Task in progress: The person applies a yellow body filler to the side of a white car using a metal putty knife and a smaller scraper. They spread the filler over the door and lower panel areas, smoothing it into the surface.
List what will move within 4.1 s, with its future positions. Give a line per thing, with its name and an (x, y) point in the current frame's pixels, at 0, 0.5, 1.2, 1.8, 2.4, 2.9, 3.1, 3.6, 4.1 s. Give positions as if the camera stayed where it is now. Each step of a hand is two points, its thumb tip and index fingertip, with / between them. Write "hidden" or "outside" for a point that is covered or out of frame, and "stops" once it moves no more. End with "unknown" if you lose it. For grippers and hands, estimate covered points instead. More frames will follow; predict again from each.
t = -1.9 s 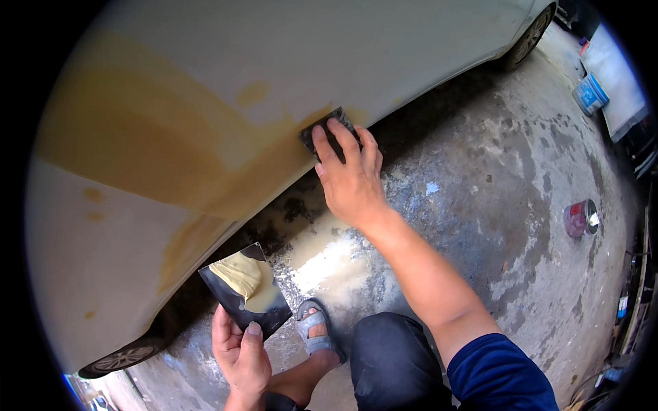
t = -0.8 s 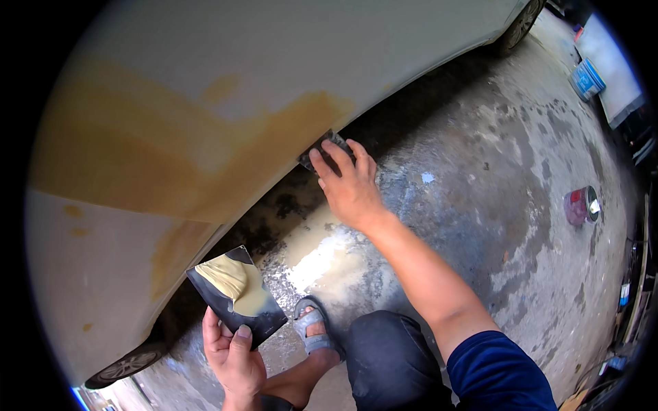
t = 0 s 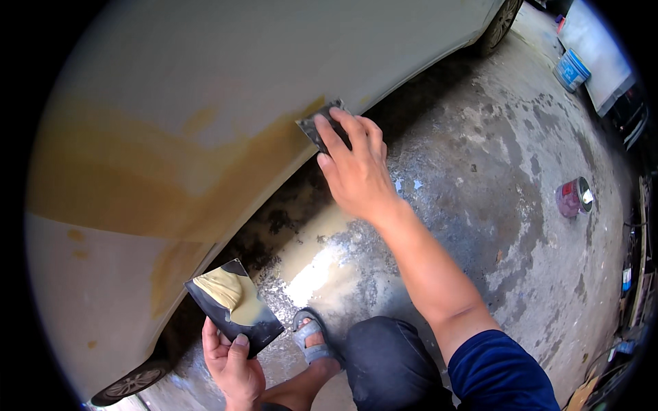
metal putty knife with a mound of yellow filler: (234, 306) (237, 307) (245, 306) (251, 305) (240, 307) stops
smaller dark metal scraper: (326, 127) (334, 153) (337, 113) (294, 308) (307, 135) (330, 109) (332, 140) (349, 125) (293, 133)
right hand: (326, 161)/(319, 126) (333, 177)/(326, 148) (337, 145)/(330, 112) (325, 324)/(297, 298) (313, 165)/(297, 132) (331, 147)/(324, 108) (331, 167)/(323, 135) (349, 151)/(342, 118) (298, 172)/(284, 134)

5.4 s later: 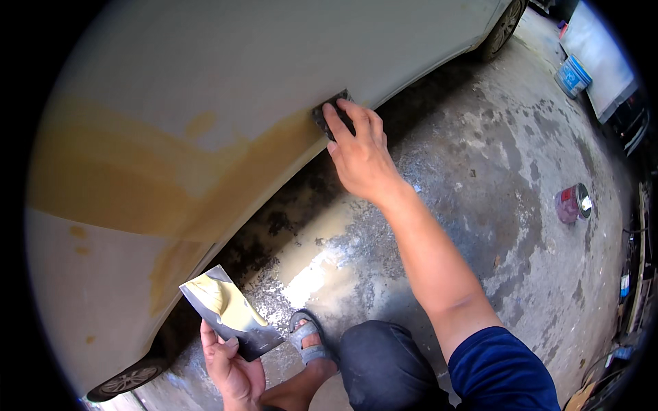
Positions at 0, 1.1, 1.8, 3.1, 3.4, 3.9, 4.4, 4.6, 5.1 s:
metal putty knife with a mound of yellow filler: (231, 312) (232, 310) (223, 308) (268, 371) (241, 369) outside outside (231, 410) outside
smaller dark metal scraper: (335, 116) (325, 127) (344, 282) (414, 317) (340, 340) outside (181, 370) (192, 352) outside
white car front door: (255, 70) (255, 70) (255, 70) (255, 70) (255, 70) (255, 70) outside outside outside
left hand: (233, 342)/(211, 305) (234, 343)/(212, 303) (235, 349)/(202, 303) (268, 403)/(238, 355) (251, 404)/(218, 383) outside outside/(215, 407) outside/(219, 390) outside
right hand: (336, 149)/(330, 114) (327, 160)/(320, 126) (355, 302)/(333, 273) (417, 364)/(416, 348) (371, 368)/(352, 352) outside/(196, 397) unknown

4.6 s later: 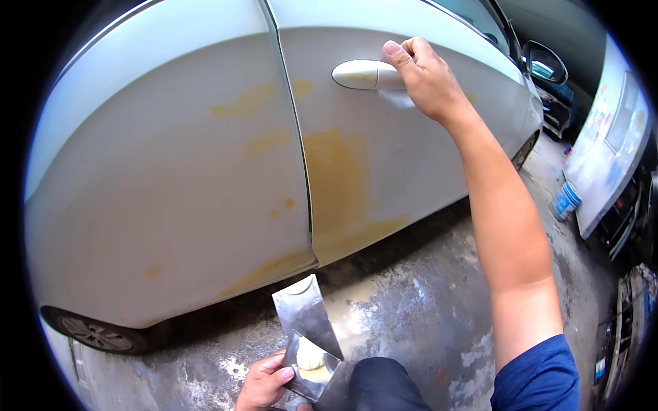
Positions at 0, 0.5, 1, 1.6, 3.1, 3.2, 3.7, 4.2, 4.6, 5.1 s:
metal putty knife with a mound of yellow filler: (311, 367) (356, 410) outside outside outside outside outside outside outside (507, 410)
smaller dark metal scraper: (305, 314) (385, 379) outside outside (537, 363) (522, 354) (503, 308) (507, 311) (502, 336) (495, 369)
white car front door: (424, 134) (445, 169) (508, 213) (537, 236) (513, 256) stops
left hand: (291, 371)/(300, 353) (336, 404)/(350, 398) outside outside outside outside outside outside/(503, 410) outside/(506, 406) outside/(506, 405)
right hand: (381, 48)/(400, 62) (504, 87)/(493, 104) (626, 186)/(612, 184) (650, 224)/(642, 219) (541, 368)/(534, 355) (524, 360)/(517, 347) (504, 320)/(497, 306) (507, 323)/(502, 307) (503, 348)/(498, 332) (495, 380)/(493, 364)

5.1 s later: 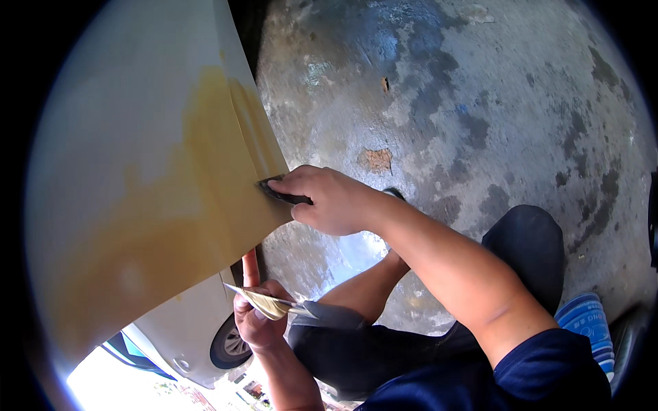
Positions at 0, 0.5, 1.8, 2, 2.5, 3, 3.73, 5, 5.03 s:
smaller dark metal scraper: (283, 192) (302, 238) (237, 87) (249, 121) (282, 192) (310, 254) (240, 88) (285, 198) (288, 205)
left hand: (260, 310)/(267, 288) (256, 306)/(261, 281) (279, 303)/(261, 284) (277, 304)/(256, 281) (266, 305)/(243, 270) (260, 319)/(231, 299) (270, 311)/(240, 282) (261, 307)/(260, 296) (261, 307)/(261, 296)
right hand: (301, 208)/(278, 182) (316, 263)/(294, 232) (255, 93)/(233, 82) (269, 126)/(244, 114) (307, 214)/(275, 193) (331, 292)/(289, 259) (259, 97)/(233, 81) (308, 216)/(278, 192) (313, 227)/(282, 203)

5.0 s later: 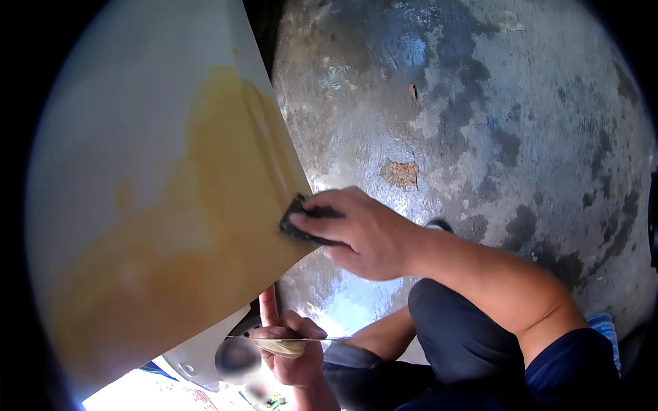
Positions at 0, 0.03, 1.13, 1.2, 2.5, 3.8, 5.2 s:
metal putty knife with a mound of yellow filler: (285, 344) (284, 345) (275, 364) (275, 365) (280, 349) (345, 376) (408, 285)
smaller dark metal scraper: (308, 222) (311, 230) (290, 194) (304, 229) (341, 240) (324, 345) (473, 332)
left hand: (280, 346)/(280, 333) (281, 346)/(280, 333) (274, 387)/(250, 365) (274, 387)/(250, 365) (284, 376)/(260, 357) (340, 382)/(332, 363) (378, 328)/(376, 310)
right hand: (334, 243)/(299, 215) (339, 256)/(304, 228) (304, 223)/(286, 191) (321, 257)/(298, 225) (353, 262)/(331, 258) (318, 252)/(336, 226) (471, 339)/(455, 284)

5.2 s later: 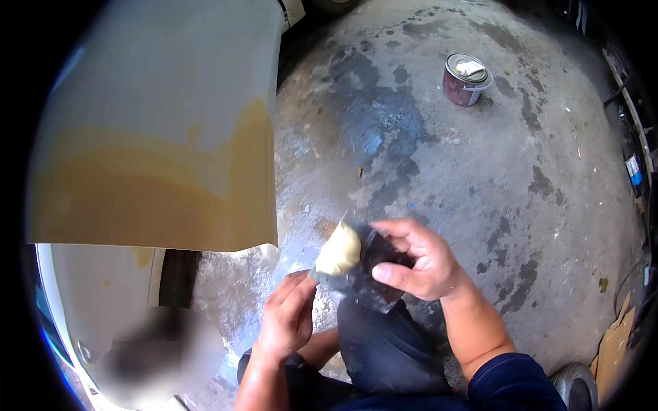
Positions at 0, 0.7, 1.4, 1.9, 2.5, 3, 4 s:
metal putty knife with a mound of yellow filler: (337, 262) (305, 262) (249, 297) (254, 290) (255, 286) (247, 287) (251, 293)
smaller dark metal scraper: (377, 262) (354, 231) (285, 146) (271, 142) (272, 174) (278, 246) (306, 172)
left hand: (312, 295)/(316, 273) (301, 281)/(289, 252) (245, 307)/(240, 281) (251, 296)/(250, 274) (253, 290)/(252, 268) (245, 290)/(242, 260) (243, 306)/(231, 283)
right hand: (376, 270)/(368, 231) (361, 266)/(351, 240) (292, 161)/(282, 148) (278, 150)/(270, 138) (280, 187)/(269, 173) (284, 264)/(273, 237) (301, 185)/(301, 164)

